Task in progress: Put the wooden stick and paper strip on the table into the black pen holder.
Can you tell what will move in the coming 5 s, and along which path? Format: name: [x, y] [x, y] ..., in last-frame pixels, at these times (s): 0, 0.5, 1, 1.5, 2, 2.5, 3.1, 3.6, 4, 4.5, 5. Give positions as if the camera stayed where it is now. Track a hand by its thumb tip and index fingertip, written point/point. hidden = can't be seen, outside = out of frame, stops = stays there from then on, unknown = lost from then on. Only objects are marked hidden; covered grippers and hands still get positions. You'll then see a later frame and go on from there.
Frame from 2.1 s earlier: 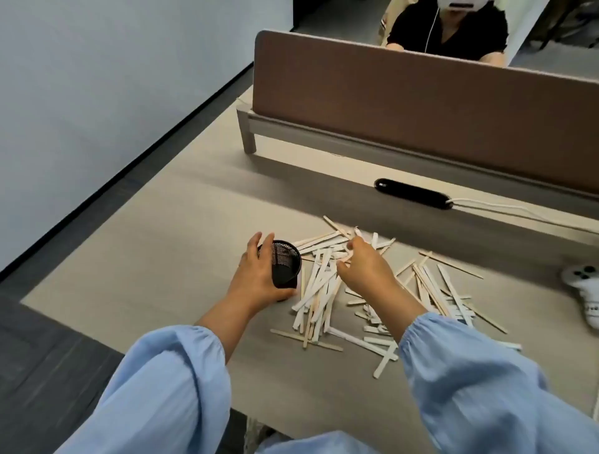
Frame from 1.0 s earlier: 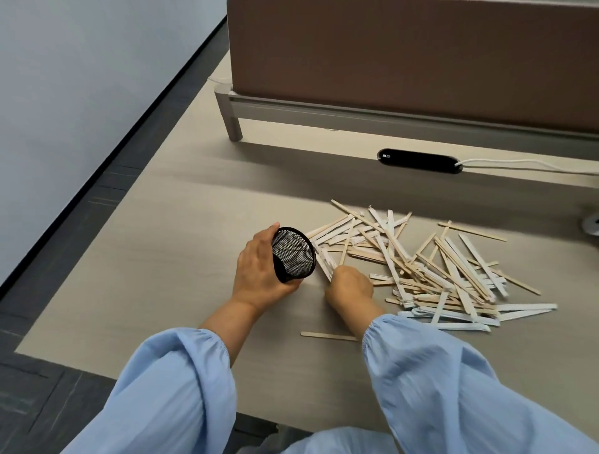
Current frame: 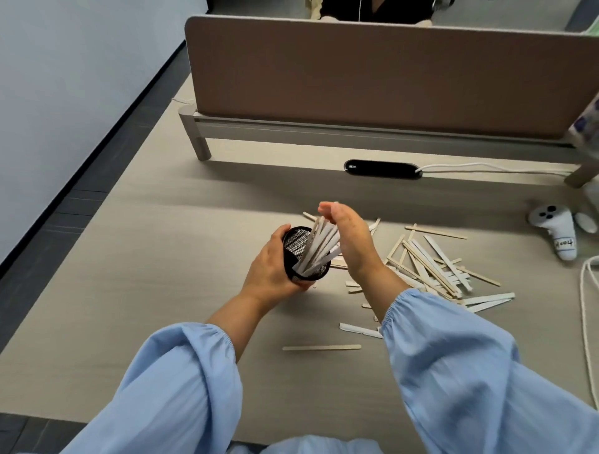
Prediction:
black mesh pen holder: [305, 254] [277, 254] [269, 271] [272, 257] [255, 232] [232, 228] [233, 229] [253, 216] [252, 212] stops
bunch of wooden sticks and paper strips: [318, 248] [294, 246] [287, 262] [289, 248] [270, 220] [246, 216] [248, 217] [267, 205] [264, 201] [266, 197] [266, 196]
bunch of wooden sticks and paper strips: [314, 245] [314, 245] [314, 245] [330, 266] [319, 253] [277, 254] [291, 229] [297, 233] [295, 235] [308, 220] [302, 220]
left hand: [316, 278]/[288, 223] [290, 275]/[257, 232] [284, 292]/[247, 250] [287, 274]/[252, 236] [270, 246]/[237, 212] [248, 241]/[214, 210] [250, 241]/[216, 208] [265, 229]/[239, 194] [263, 225]/[239, 191] [265, 221]/[239, 191] [265, 220]/[238, 189]
right hand: [330, 205]/[317, 205] [320, 293]/[321, 294] [319, 324]/[316, 321] [326, 258]/[331, 255] [320, 254]/[324, 252] [275, 264]/[272, 255] [295, 229]/[295, 230] [290, 229]/[309, 242] [296, 235]/[301, 233] [309, 230]/[311, 232] [304, 227]/[304, 227]

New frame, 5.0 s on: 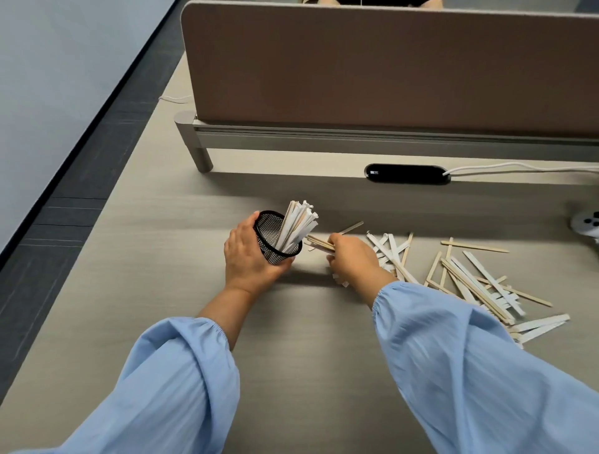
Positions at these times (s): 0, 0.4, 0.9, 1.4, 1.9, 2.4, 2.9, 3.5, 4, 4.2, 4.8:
black mesh pen holder: [276, 238] [276, 236] [278, 241] [321, 254] [349, 267] [334, 271] [345, 277] [324, 272] [326, 264] stops
bunch of wooden sticks and paper strips: [335, 249] [326, 245] [374, 196] [358, 257] [380, 274] hidden hidden hidden hidden hidden hidden
bunch of wooden sticks and paper strips: [389, 256] [389, 256] [389, 256] [389, 256] [389, 256] [389, 256] [384, 270] [368, 266] [366, 266] [368, 267] [360, 240]
left hand: [294, 253]/[257, 215] [290, 251]/[256, 214] [297, 256]/[259, 221] [338, 275]/[305, 228] [370, 289]/[332, 241] [361, 290]/[314, 250] [378, 293]/[320, 255] [349, 289]/[298, 253] [356, 279]/[301, 245] [352, 277]/[303, 247] [353, 282]/[302, 249]
right hand: [332, 252]/[330, 250] [337, 244]/[333, 239] [358, 177]/[364, 199] [338, 210]/[339, 217] [372, 216]/[363, 200] [399, 304]/[407, 287] [416, 260]/[408, 263] [366, 297]/[373, 248] [365, 288]/[368, 254] [365, 282]/[371, 260] [377, 250]/[379, 245]

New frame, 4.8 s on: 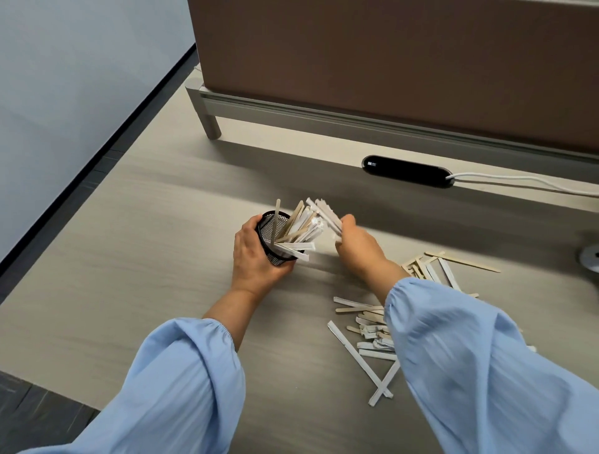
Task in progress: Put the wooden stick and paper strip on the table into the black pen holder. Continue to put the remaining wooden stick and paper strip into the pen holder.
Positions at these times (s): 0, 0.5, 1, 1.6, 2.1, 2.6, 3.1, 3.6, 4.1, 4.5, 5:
black mesh pen holder: [277, 238] [280, 238] [284, 232] [286, 230] [293, 228] [295, 229] [297, 228] [316, 236] [306, 243] [272, 244] [261, 238]
bunch of wooden sticks and paper strips: [341, 227] [381, 197] [374, 212] [379, 208] [378, 217] [363, 227] [381, 211] [340, 220] [318, 240] hidden hidden
left hand: [296, 255]/[261, 217] [299, 255]/[265, 216] [302, 248]/[269, 209] [304, 243]/[271, 206] [310, 244]/[277, 205] [315, 246]/[281, 207] [315, 244]/[282, 207] [335, 257]/[303, 209] [324, 265]/[292, 214] [292, 267]/[257, 220] [281, 259]/[246, 214]
right hand: [340, 235]/[344, 231] [372, 173]/[366, 195] [346, 202]/[367, 214] [364, 188]/[364, 199] [359, 201]/[364, 219] [344, 213]/[350, 221] [376, 188]/[368, 203] [319, 213]/[324, 205] [314, 199]/[327, 171] [356, 223]/[345, 205] [345, 260]/[347, 258]

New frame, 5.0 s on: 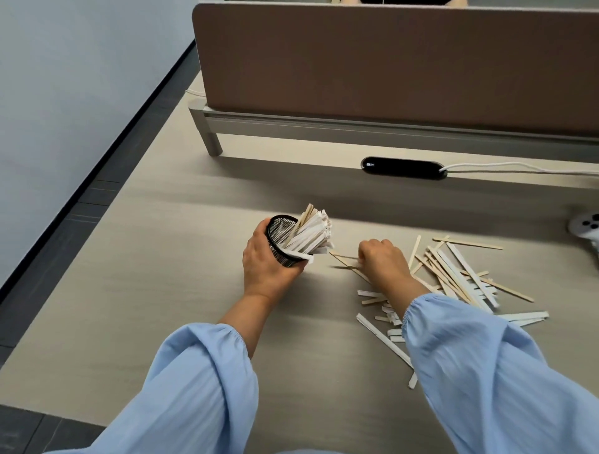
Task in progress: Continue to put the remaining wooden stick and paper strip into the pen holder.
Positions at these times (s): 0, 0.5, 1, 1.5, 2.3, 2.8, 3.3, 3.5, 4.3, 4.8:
black mesh pen holder: [285, 241] [290, 239] [339, 242] [386, 253] [395, 253] [394, 243] [398, 238] [393, 237] [365, 233] [351, 226]
bunch of wooden sticks and paper strips: [457, 276] [457, 276] [460, 273] [466, 276] [481, 266] [483, 259] [489, 244] [484, 246] [437, 237] [410, 237]
left hand: [307, 258]/[268, 220] [309, 260]/[275, 218] [360, 260]/[327, 220] [403, 279]/[373, 230] [422, 275]/[378, 230] [414, 265]/[376, 221] [421, 256]/[379, 217] [412, 257]/[377, 216] [384, 255]/[349, 213] [376, 244]/[335, 208]
right hand: [362, 255]/[363, 253] [352, 258]/[352, 255] [408, 249]/[412, 247] [424, 296]/[452, 278] [468, 268]/[462, 261] [471, 264]/[464, 257] [464, 250]/[463, 244] [465, 249]/[457, 250] [397, 252]/[417, 247] [401, 248]/[403, 246]

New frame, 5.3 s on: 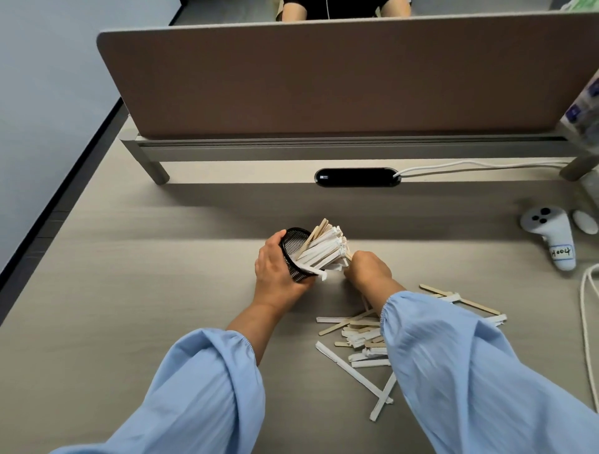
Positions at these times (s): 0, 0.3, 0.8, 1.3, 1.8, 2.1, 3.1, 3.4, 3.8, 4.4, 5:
black mesh pen holder: [299, 255] [302, 256] [312, 251] [316, 256] [318, 269] [326, 278] [318, 303] [310, 305] [301, 302] [307, 286] [332, 283]
bunch of wooden sticks and paper strips: [357, 265] [371, 223] [356, 203] [340, 257] [338, 271] [343, 279] hidden hidden hidden hidden hidden
bunch of wooden sticks and paper strips: [365, 338] [365, 338] [365, 338] [365, 338] [365, 338] [365, 338] [397, 311] [389, 298] [381, 290] [412, 228] [433, 231]
left hand: [320, 275]/[284, 235] [321, 278]/[288, 236] [335, 279]/[303, 227] [344, 280]/[307, 228] [343, 292]/[310, 240] [348, 301]/[318, 247] [350, 323]/[299, 280] [340, 322]/[289, 284] [333, 318]/[279, 282] [339, 301]/[288, 262] [357, 300]/[317, 259]
right hand: [353, 268]/[356, 265] [366, 217]/[365, 218] [339, 185]/[335, 212] [327, 199]/[325, 174] [319, 222]/[320, 203] [340, 228]/[334, 213] [400, 321]/[386, 305] [396, 314]/[385, 297] [386, 302]/[383, 298] [393, 239]/[420, 252] [417, 228]/[433, 249]

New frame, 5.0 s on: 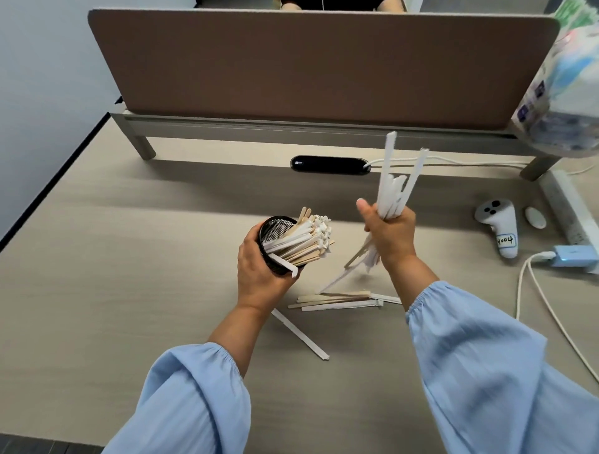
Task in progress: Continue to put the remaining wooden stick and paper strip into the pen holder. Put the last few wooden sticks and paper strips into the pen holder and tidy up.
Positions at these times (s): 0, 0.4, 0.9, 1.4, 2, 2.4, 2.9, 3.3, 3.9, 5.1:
black mesh pen holder: [279, 245] [284, 241] [287, 234] [289, 231] [297, 234] [298, 235] [300, 234] [302, 235] [308, 242] [333, 236]
bunch of wooden sticks and paper strips: [387, 213] [394, 194] [389, 198] [384, 226] [384, 234] [386, 235] [402, 229] [407, 227] [429, 205] [420, 183]
left hand: [302, 263]/[266, 222] [307, 258]/[272, 218] [308, 252]/[274, 213] [309, 249]/[276, 208] [320, 251]/[285, 212] [322, 250]/[286, 212] [325, 249]/[289, 210] [327, 252]/[292, 212] [325, 260]/[297, 219] [345, 257]/[324, 210]
right hand: [360, 202]/[370, 219] [375, 177]/[373, 202] [370, 188]/[380, 206] [366, 218]/[369, 222] [366, 235]/[373, 232] [367, 229]/[374, 227] [392, 204]/[392, 223] [404, 200]/[401, 221] [425, 180]/[417, 200] [441, 147]/[430, 168]

